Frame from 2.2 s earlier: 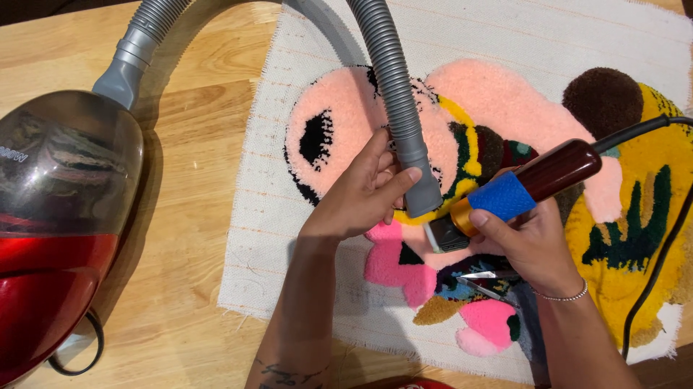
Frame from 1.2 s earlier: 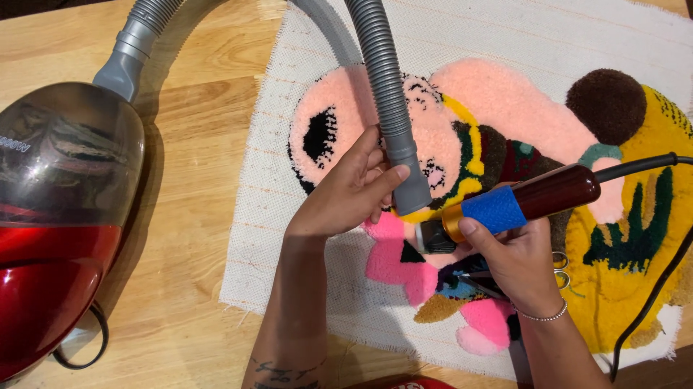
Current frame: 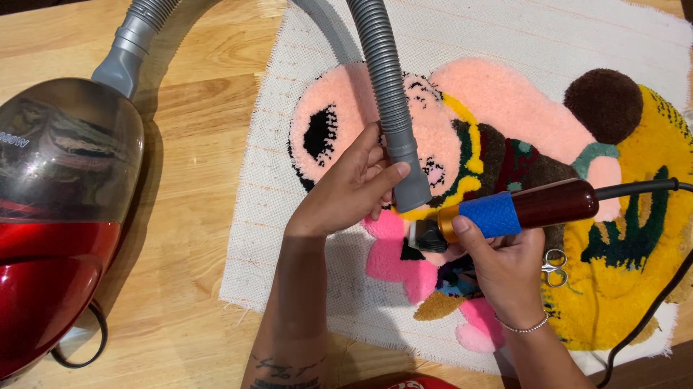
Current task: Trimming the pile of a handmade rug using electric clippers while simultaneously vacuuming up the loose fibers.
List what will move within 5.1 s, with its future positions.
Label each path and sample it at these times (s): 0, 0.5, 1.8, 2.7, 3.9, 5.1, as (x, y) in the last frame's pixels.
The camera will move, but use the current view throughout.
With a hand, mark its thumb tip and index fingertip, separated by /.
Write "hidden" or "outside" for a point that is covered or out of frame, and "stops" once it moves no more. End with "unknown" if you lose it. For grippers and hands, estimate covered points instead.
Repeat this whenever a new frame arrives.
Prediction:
maroon electric clippers with blue tape: (502, 213) (501, 222) (621, 208) (642, 255) (633, 281) (628, 273)
gray ribbed vacuum hose with nozzle: (377, 41) (377, 39) outside (425, 14) (440, 25) (436, 11)
left hand: (406, 167)/(404, 135) (406, 167)/(403, 134) (468, 181)/(469, 127) (507, 199)/(493, 153) (524, 196)/(504, 160) (519, 193)/(501, 161)
right hand: (460, 221)/(471, 215) (462, 224)/(466, 226) (607, 197)/(598, 197) (595, 249)/(603, 250) (592, 271)/(597, 270) (588, 264)/(592, 264)

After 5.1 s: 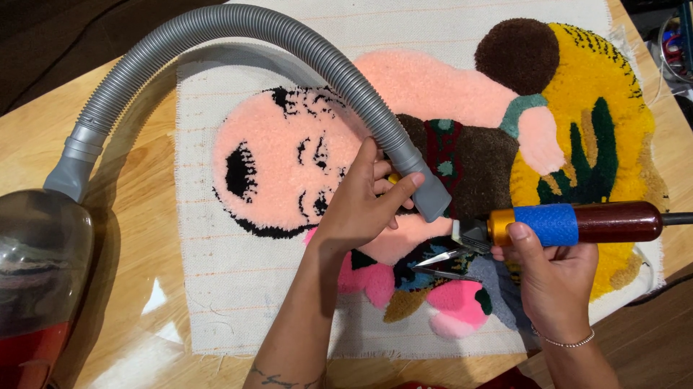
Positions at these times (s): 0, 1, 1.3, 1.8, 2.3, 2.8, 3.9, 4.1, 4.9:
maroon electric clippers with blue tape: (558, 225) (550, 223) (559, 223) (551, 220) (551, 219) (543, 217) (532, 214) (526, 211) (523, 203)
gray ribbed vacuum hose with nozzle: (276, 28) (272, 16) (271, 15) (272, 14) (269, 15) (279, 15) (277, 18) stops
left hand: (420, 177)/(403, 148) (414, 173)/(402, 140) (413, 173)/(401, 142) (413, 173)/(402, 139) (411, 173)/(397, 132) (409, 172)/(397, 130) (404, 171)/(392, 132) (403, 172)/(391, 132) (400, 171)/(387, 129)
right hand: (518, 225)/(525, 223) (510, 224)/(519, 221) (519, 222)/(528, 220) (511, 221)/(521, 220) (511, 221)/(520, 222) (503, 219)/(512, 218) (493, 219)/(500, 218) (487, 217)/(495, 214) (485, 212)/(497, 204)

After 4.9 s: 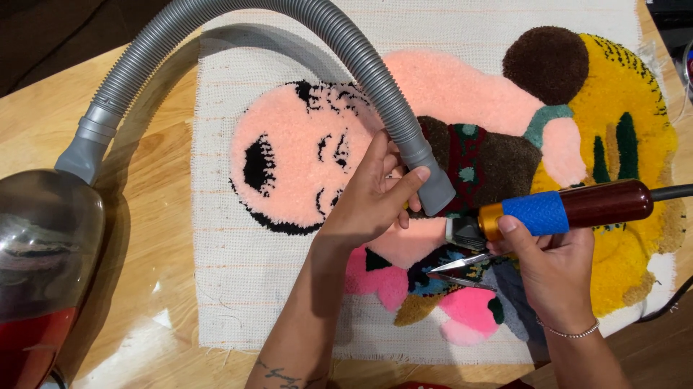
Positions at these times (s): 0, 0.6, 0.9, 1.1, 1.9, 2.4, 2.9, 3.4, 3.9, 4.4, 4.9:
maroon electric clippers with blue tape: (548, 212) (559, 219) (550, 215) (545, 211) (538, 198) (537, 198) (543, 198) (540, 202) (540, 204) (531, 202) (520, 201)
right hand: (507, 218)/(520, 211) (516, 221)/(526, 219) (509, 218)/(519, 214) (505, 214)/(518, 209) (501, 209)/(511, 204) (501, 210)/(511, 206) (507, 210)/(517, 203) (502, 216)/(510, 208) (501, 219)/(512, 210) (489, 219)/(501, 212) (481, 217)/(494, 207)

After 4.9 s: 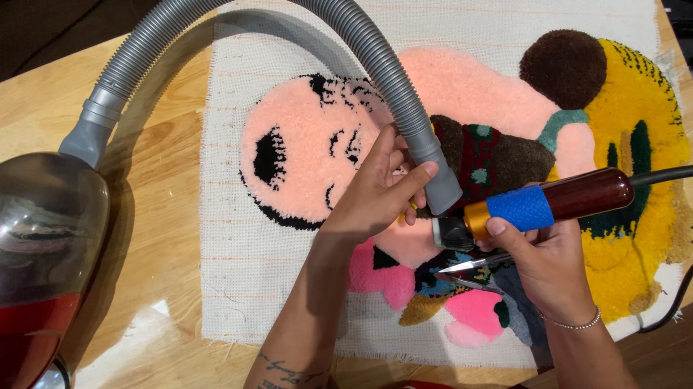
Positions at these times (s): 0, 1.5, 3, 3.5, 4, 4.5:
maroon electric clippers with blue tape: (533, 206) (544, 206) (529, 211) (512, 209) (503, 210) (501, 211)
gray ribbed vacuum hose with nozzle: (344, 11) (324, 19) (317, 26) (320, 29) (320, 30) (311, 33)
left hand: (435, 167)/(424, 131) (402, 174)/(390, 132) (394, 173)/(380, 138) (394, 173)/(381, 140) (392, 174)/(380, 138) (378, 175)/(363, 126)
right hand: (493, 221)/(506, 211) (499, 222)/(511, 214) (484, 229)/(505, 205) (471, 229)/(492, 200) (461, 232)/(481, 202) (458, 236)/(482, 198)

